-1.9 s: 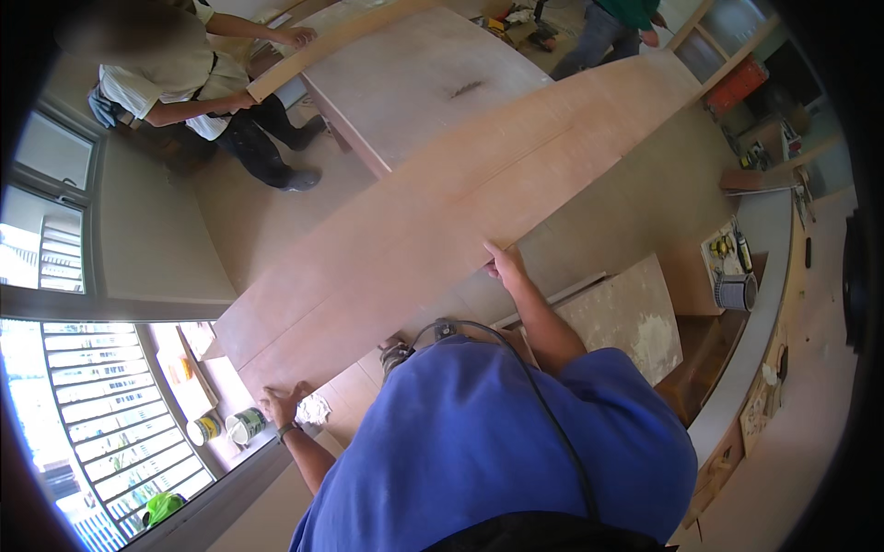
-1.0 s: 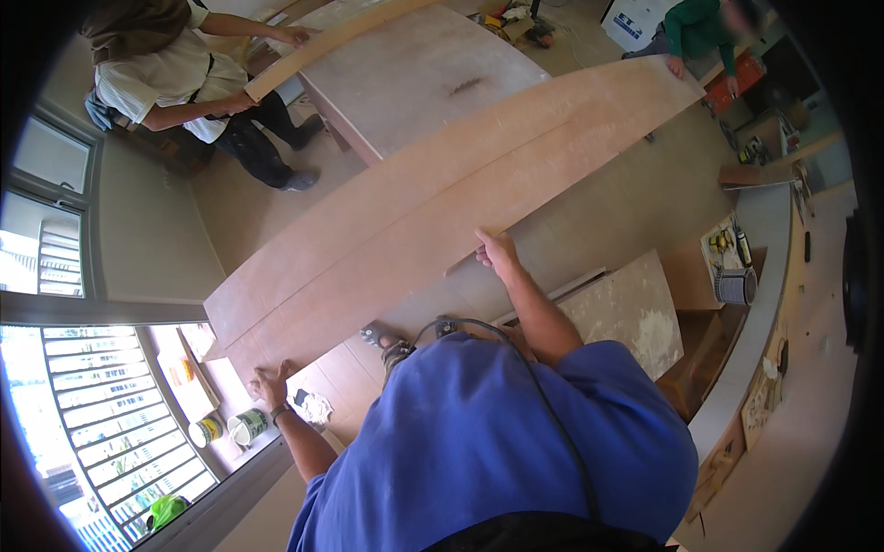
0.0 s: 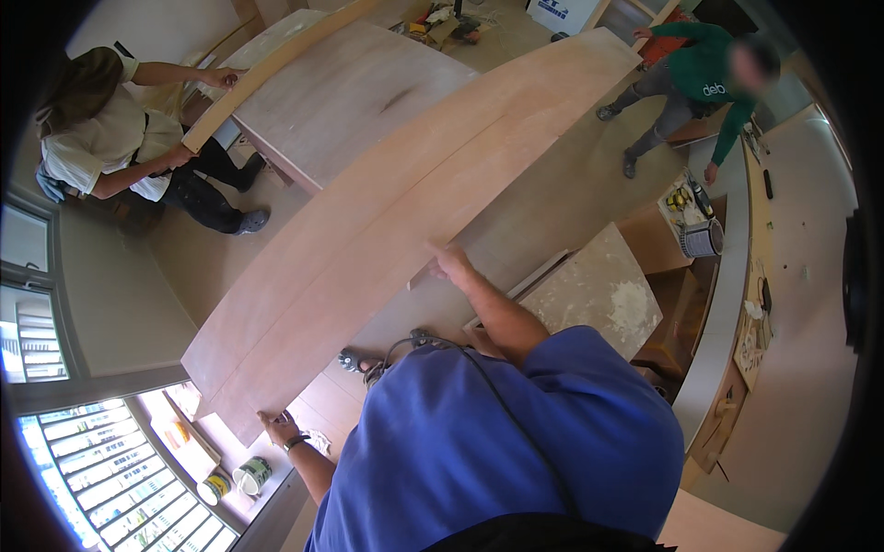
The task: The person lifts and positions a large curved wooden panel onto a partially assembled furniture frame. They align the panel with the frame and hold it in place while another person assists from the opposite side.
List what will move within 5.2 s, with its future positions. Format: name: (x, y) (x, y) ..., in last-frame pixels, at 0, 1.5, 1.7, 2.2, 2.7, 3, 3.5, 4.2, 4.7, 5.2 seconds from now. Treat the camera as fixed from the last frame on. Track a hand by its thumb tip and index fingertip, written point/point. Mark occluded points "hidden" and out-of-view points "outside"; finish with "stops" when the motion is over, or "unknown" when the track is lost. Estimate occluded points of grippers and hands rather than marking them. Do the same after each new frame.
long plywood panels: (391, 210) (403, 202) (411, 204) (376, 232) (428, 207) (420, 197) (369, 218) (373, 107) (373, 71) (354, 55)
left hand: (255, 415)/(264, 408) (263, 357)/(271, 352) (265, 351)/(271, 347) (265, 343)/(270, 336) (257, 312)/(270, 311) (247, 311)/(260, 311) (228, 284)/(236, 280) (209, 143)/(218, 139) (224, 89)/(233, 88) (233, 61)/(238, 59)
right hand: (426, 243)/(432, 257) (481, 233)/(471, 240) (482, 233)/(473, 238) (486, 239)/(476, 244) (502, 238)/(492, 242) (499, 237)/(488, 240) (500, 213)/(493, 215) (468, 129)/(462, 133) (428, 93)/(423, 99) (405, 75)/(401, 81)

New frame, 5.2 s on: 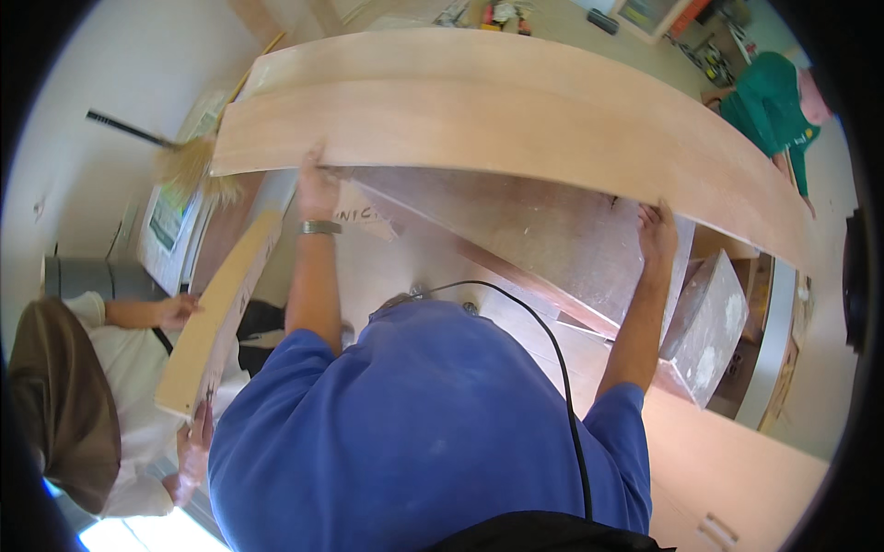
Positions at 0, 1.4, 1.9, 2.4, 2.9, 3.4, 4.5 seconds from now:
long plywood panels: (511, 108) (551, 93) (538, 88) stops
left hand: (318, 145)/(321, 137) (386, 74)/(391, 84) (329, 86)/(322, 86) (332, 83)/(332, 80) (323, 98)/(326, 87) (349, 81)/(352, 70) (338, 63)/(347, 71)
right hand: (663, 198)/(651, 199) (496, 340)/(490, 337) (470, 289)/(462, 293) (374, 313)/(373, 317) (370, 279)/(368, 280) (325, 315)/(321, 315) (363, 194)/(371, 205)

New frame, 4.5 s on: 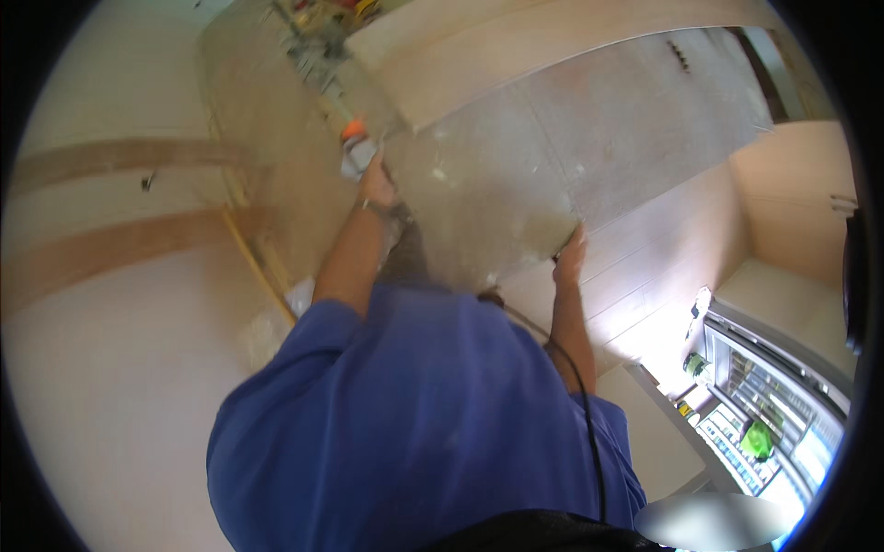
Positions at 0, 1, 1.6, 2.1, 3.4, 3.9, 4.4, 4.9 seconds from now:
wooden saw table: (580, 110) (580, 110) (580, 110) (580, 110) (580, 102) (575, 97) stops
left hand: (383, 151)/(396, 149) (358, 115)/(371, 122) (363, 110)/(378, 117) (358, 115)/(373, 122) (343, 89)/(363, 94) stops
right hand: (579, 227)/(572, 226) (550, 237)/(540, 238) (554, 240)/(542, 246) (554, 248)/(543, 257) (546, 252)/(536, 248) (549, 253)/(537, 250) (546, 254)/(534, 251) (543, 259)/(529, 256)

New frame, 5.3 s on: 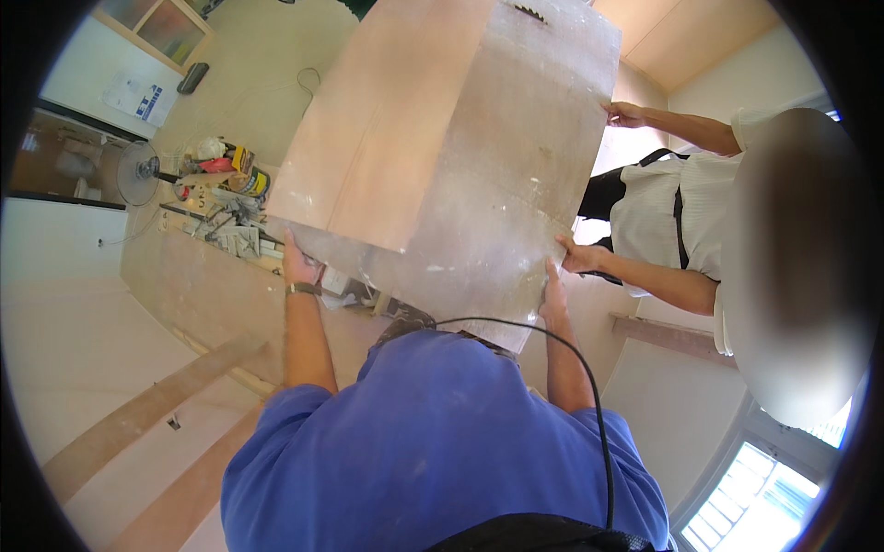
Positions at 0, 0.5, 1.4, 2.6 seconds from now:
wooden saw table: (470, 124) (478, 139) (495, 134) (467, 162)
left hand: (288, 228)/(305, 224) (293, 248)/(307, 245) (383, 313)/(393, 306) (477, 386)/(479, 386)
right hand: (550, 262)/(538, 264) (547, 264)/(534, 268) (534, 282)/(521, 289) (540, 267)/(541, 296)

